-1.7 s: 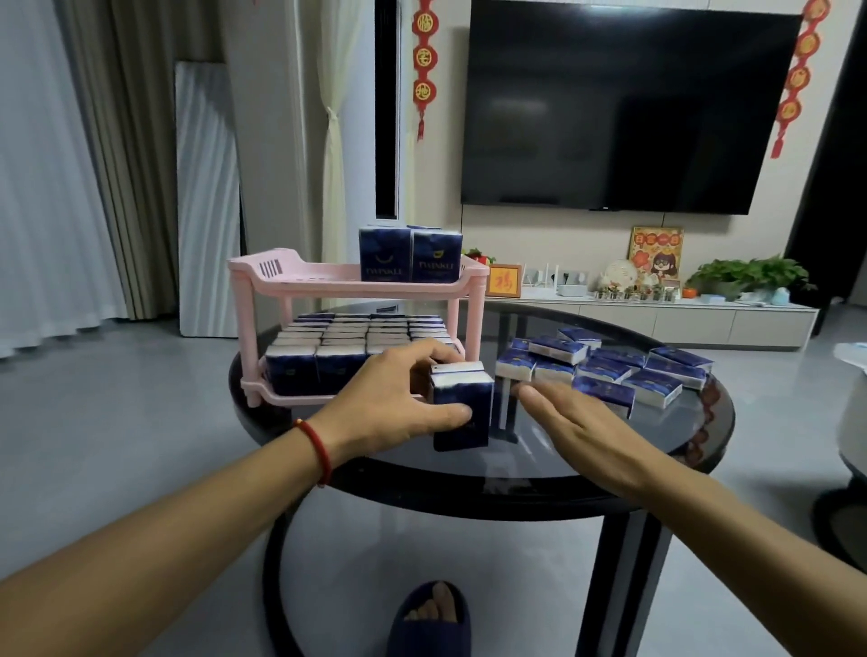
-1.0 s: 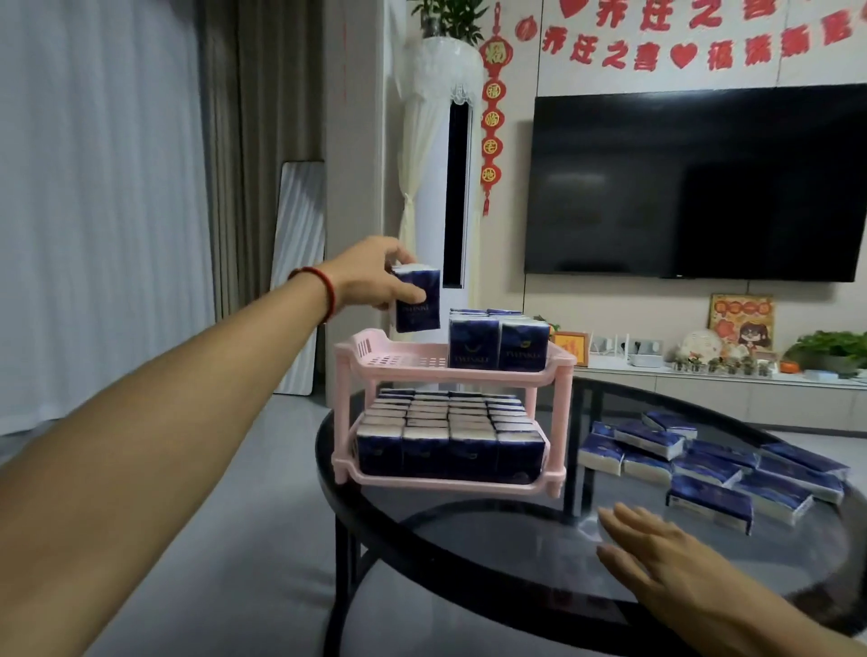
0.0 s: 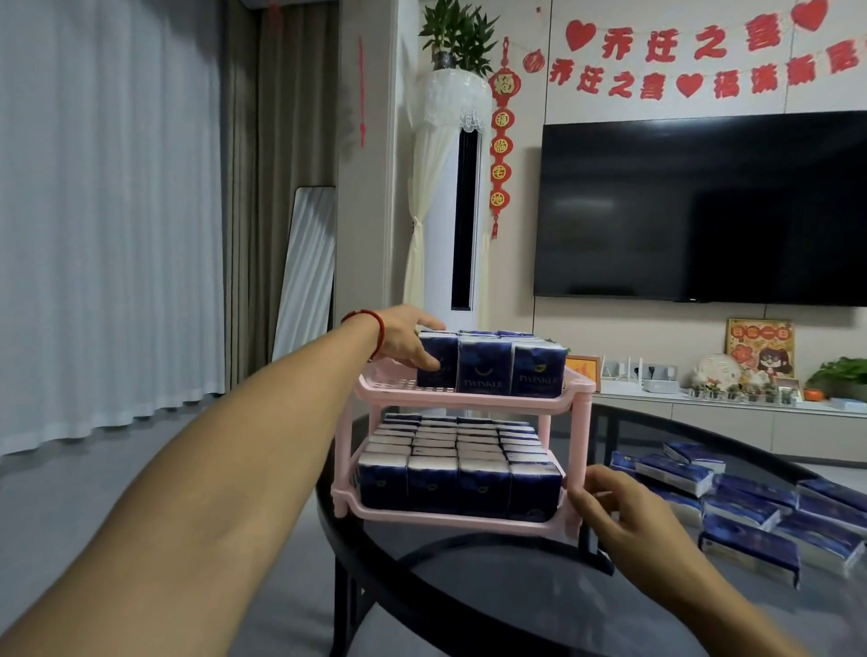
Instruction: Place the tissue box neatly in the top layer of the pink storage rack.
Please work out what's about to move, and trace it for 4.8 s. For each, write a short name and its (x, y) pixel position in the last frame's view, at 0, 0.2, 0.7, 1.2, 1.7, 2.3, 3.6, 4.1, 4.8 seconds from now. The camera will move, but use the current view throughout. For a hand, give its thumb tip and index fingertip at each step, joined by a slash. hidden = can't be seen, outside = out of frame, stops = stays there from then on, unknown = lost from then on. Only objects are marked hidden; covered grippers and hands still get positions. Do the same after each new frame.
blue tissue pack: (749, 549) (749, 549) (749, 549) (749, 549) (745, 546) (665, 555) (581, 537) (543, 519) (549, 453)
blue tissue pack: (820, 541) (820, 541) (820, 541) (820, 541) (820, 541) (804, 540) (580, 563) (541, 546) (560, 474)
left hand: (435, 369)/(444, 334) (435, 364)/(447, 335) (435, 380)/(437, 323) (438, 347)/(429, 292) (669, 608)/(701, 598) (647, 557)/(647, 516) (591, 593)/(580, 478) (399, 347)/(416, 334) (425, 355)/(430, 361)
right hand: (572, 489)/(564, 499) (570, 489)/(564, 500) (569, 489)/(565, 502) (570, 489)/(562, 494) (720, 557)/(712, 532) (800, 548)/(789, 522) (581, 549)/(571, 490) (535, 523)/(532, 478) (556, 447)/(543, 407)

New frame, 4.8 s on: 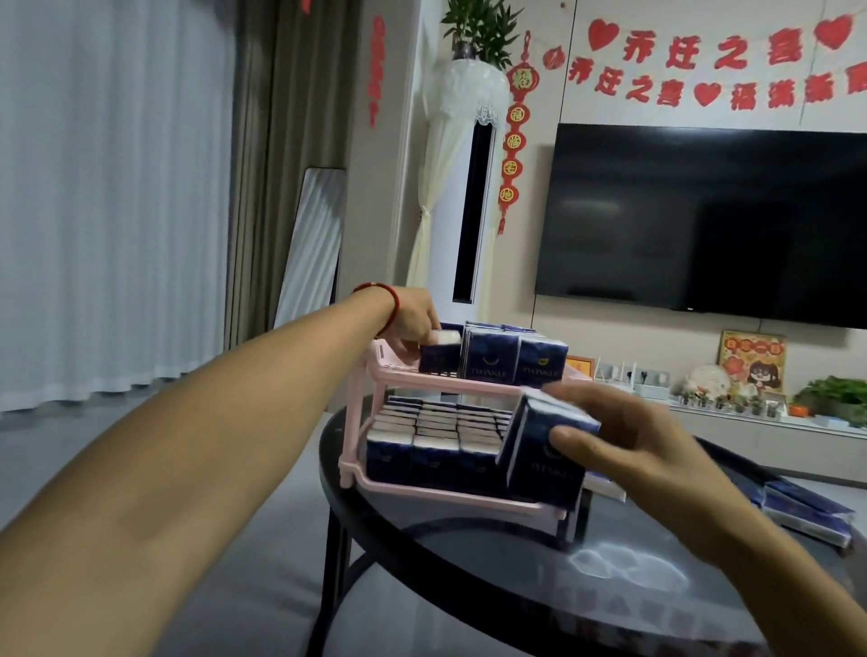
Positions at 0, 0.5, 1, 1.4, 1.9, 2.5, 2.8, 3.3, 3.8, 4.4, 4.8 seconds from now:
pair of blue tissue packs: (440, 352) (436, 347) (428, 313) hidden hidden hidden hidden hidden hidden hidden hidden
blue tissue pack: (545, 436) (460, 262) (436, 327) (444, 335) hidden hidden hidden hidden hidden hidden hidden
blue tissue pack: (553, 456) (461, 276) (438, 341) (445, 351) (445, 351) (445, 349) (452, 351) stops
blue tissue pack: (607, 478) (607, 478) (607, 478) (607, 478) (607, 478) (607, 478) (607, 478) (629, 515) (625, 528) (607, 523) (586, 517)
blue tissue pack: (715, 507) (715, 507) (715, 507) (715, 507) (715, 507) (715, 507) (715, 507) (715, 507) (709, 516) (652, 542) (603, 543)
left hand: (431, 342)/(435, 348) (431, 327)/(436, 329) (417, 326)/(436, 330) (431, 368)/(462, 335) (434, 378)/(455, 326) (430, 369)/(449, 300) (445, 329)/(437, 246) (638, 560)/(651, 483) (617, 536)/(628, 466) (601, 550)/(624, 490) (600, 560)/(604, 485)
right hand: (551, 431)/(541, 396) (468, 257)/(464, 260) (431, 326)/(434, 310) (438, 307)/(449, 310) (527, 295)/(522, 308) (592, 335)/(574, 347) (609, 451)/(600, 445) (619, 532)/(614, 514) (701, 520)/(703, 509) (686, 507)/(666, 516) (616, 484)/(619, 476)

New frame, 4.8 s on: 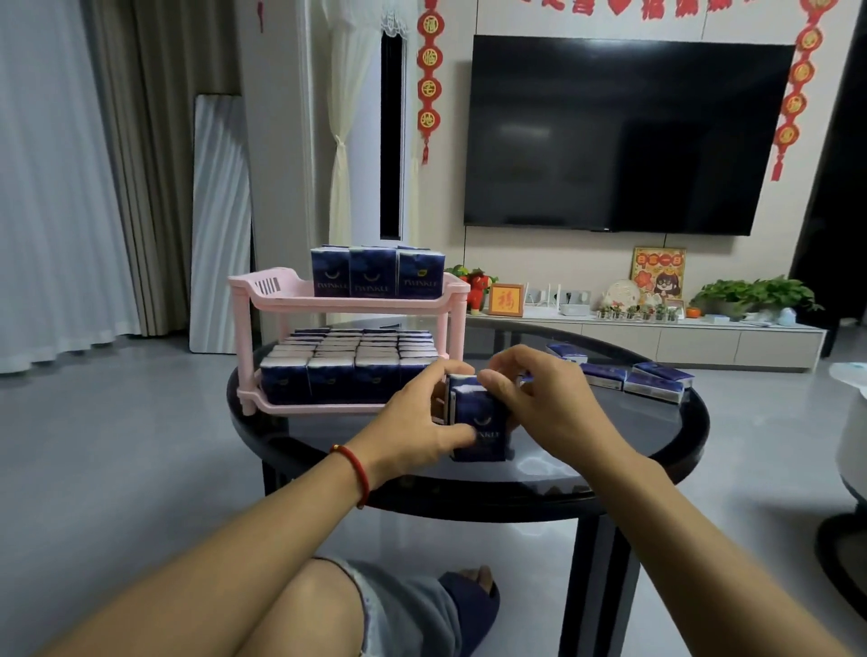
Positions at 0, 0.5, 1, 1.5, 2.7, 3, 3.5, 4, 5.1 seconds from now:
blue tissue pack: (463, 404) (415, 389) (291, 243) (328, 256) (329, 258) hidden hidden hidden hidden
blue tissue pack: (480, 423) (416, 411) (292, 261) (326, 269) (322, 270) (320, 270) (320, 270) (320, 270) hidden
blue tissue pack: (537, 384) (537, 384) (537, 384) (537, 384) (537, 384) (537, 384) (536, 398) (492, 407) (330, 273)
left hand: (472, 435)/(478, 375) (409, 428)/(420, 358) (294, 270)/(310, 219) (315, 294)/(335, 252) (321, 291)/(345, 244) (334, 264)/(334, 213) (460, 399)/(474, 381) (485, 405)/(490, 338) (314, 263)/(331, 240)
right hand: (483, 371)/(490, 366) (432, 399)/(427, 362) (412, 320)/(397, 294) (410, 339)/(395, 312) (492, 306)/(489, 263) (537, 378)/(540, 350) (531, 401)/(532, 394) (500, 375)/(490, 373) (384, 295)/(371, 245)

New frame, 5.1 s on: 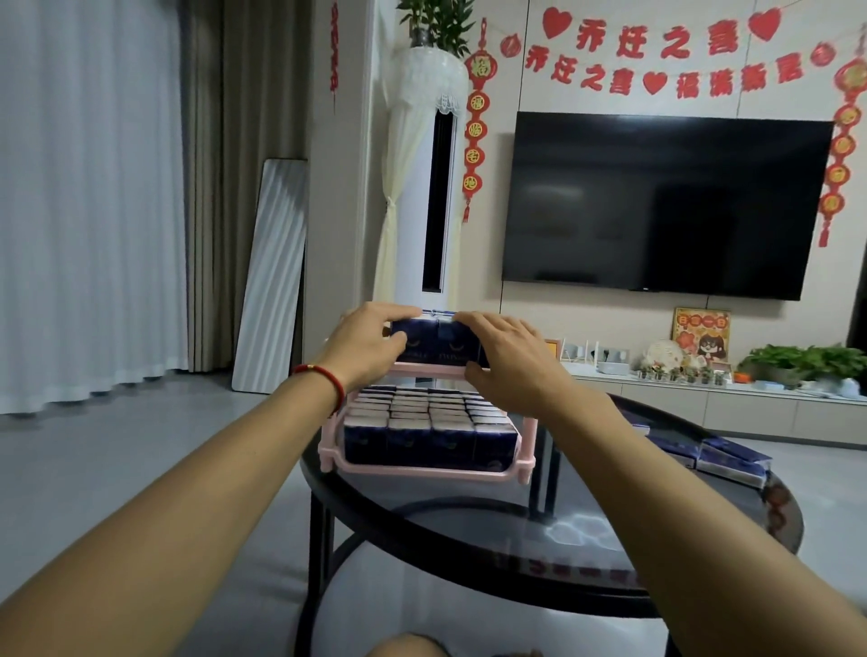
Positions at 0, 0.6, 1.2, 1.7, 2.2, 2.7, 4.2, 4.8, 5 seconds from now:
blue tissue pack: hidden hidden (606, 455) (602, 491) (598, 481) (605, 474) (353, 280) (368, 298) (371, 307)
blue tissue pack: (736, 451) (736, 451) (736, 451) (728, 459) (695, 495) (674, 510) (349, 297) (363, 306) (368, 314)
left hand: (402, 329)/(416, 308) (404, 342)/(405, 297) (592, 487)/(609, 453) (618, 487)/(612, 468) (613, 456)/(607, 456) (606, 495)/(613, 443) (348, 302)/(361, 257) (362, 313)/(372, 283) (368, 322)/(381, 293)
right hand: (467, 363)/(455, 315) (514, 359)/(515, 317) (588, 452)/(596, 458) (680, 456)/(678, 449) (679, 498)/(679, 492) (648, 504)/(651, 482) (460, 305)/(452, 297) (420, 302)/(440, 341) (422, 282)/(411, 303)

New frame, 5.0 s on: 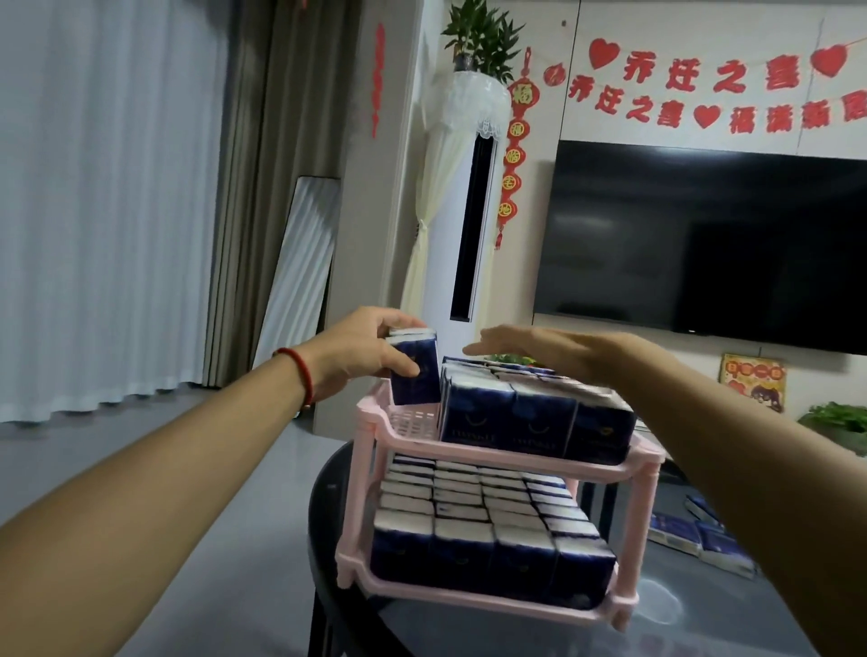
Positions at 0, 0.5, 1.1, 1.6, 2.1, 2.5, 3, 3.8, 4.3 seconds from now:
blue tissue pack: (413, 355) (417, 372) (421, 378) (425, 376) (422, 374) (421, 372) hidden hidden hidden
blue tissue pack: (415, 371) (416, 388) (421, 392) (425, 390) (423, 388) (423, 387) (425, 394) stops
blue tissue pack: (675, 532) (675, 532) (675, 532) (675, 532) (675, 532) (675, 532) (675, 532) (709, 581) (693, 613)
left hand: (410, 375)/(427, 337) (415, 389)/(432, 354) (416, 396)/(443, 366) (422, 401)/(441, 366) (421, 404)/(446, 368) (422, 402)/(443, 359) (456, 307)/(474, 297) (737, 655)/(763, 593) (732, 628)/(730, 576)
right hand: (483, 329)/(463, 353) (460, 368)/(456, 373) (462, 364)/(454, 374) (533, 349)/(510, 379) (554, 340)/(526, 370) (591, 326)/(548, 353) (674, 492)/(662, 482) (736, 587)/(713, 584) (729, 564)/(714, 572)

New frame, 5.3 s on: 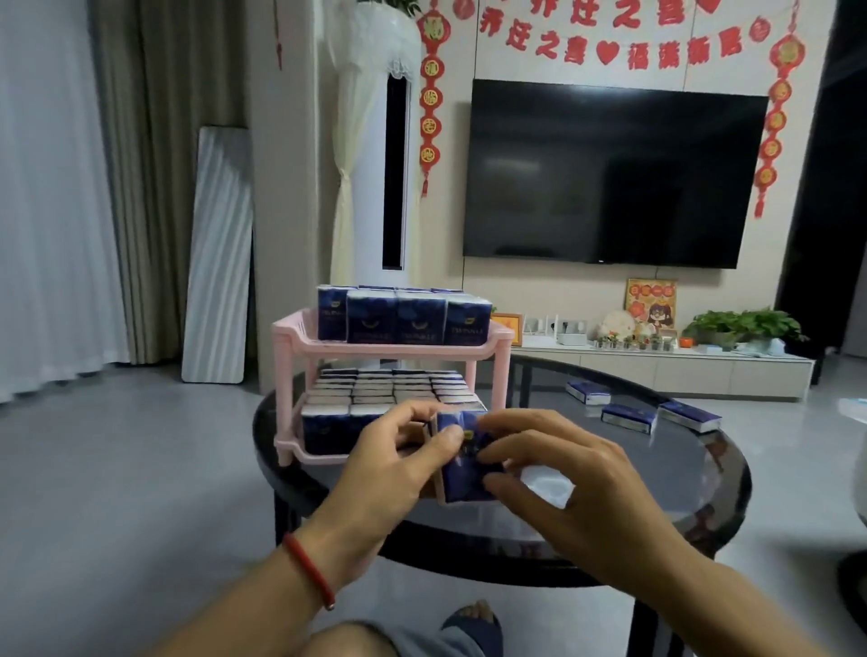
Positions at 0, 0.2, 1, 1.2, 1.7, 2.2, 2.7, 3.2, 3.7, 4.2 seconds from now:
blue tissue pack: (457, 454) (353, 397) (334, 303) (334, 304) (339, 306) (337, 307) (333, 308) hidden hidden hidden
blue tissue pack: (470, 459) (360, 401) (329, 314) (330, 315) (332, 317) (331, 315) (330, 314) (330, 317) (330, 317) hidden
blue tissue pack: (629, 417) (629, 417) (629, 417) (629, 417) (629, 417) (629, 417) (629, 417) (612, 410) (616, 419) (601, 427)
left hand: (454, 427)/(460, 413) (344, 374)/(360, 345) (320, 304)/(334, 280) (323, 329)/(345, 295) (327, 330)/(338, 314) (320, 331)/(343, 297) (317, 335)/(353, 295) (520, 396)/(547, 394) (600, 413)/(573, 371) (588, 405)/(590, 407)
right hand: (493, 479)/(480, 454) (458, 387)/(441, 360) (382, 329)/(370, 280) (382, 332)/(369, 281) (392, 335)/(367, 277) (471, 253)/(453, 270) (478, 264)/(463, 277) (608, 410)/(604, 403) (616, 403)/(600, 407) (678, 428)/(666, 417)

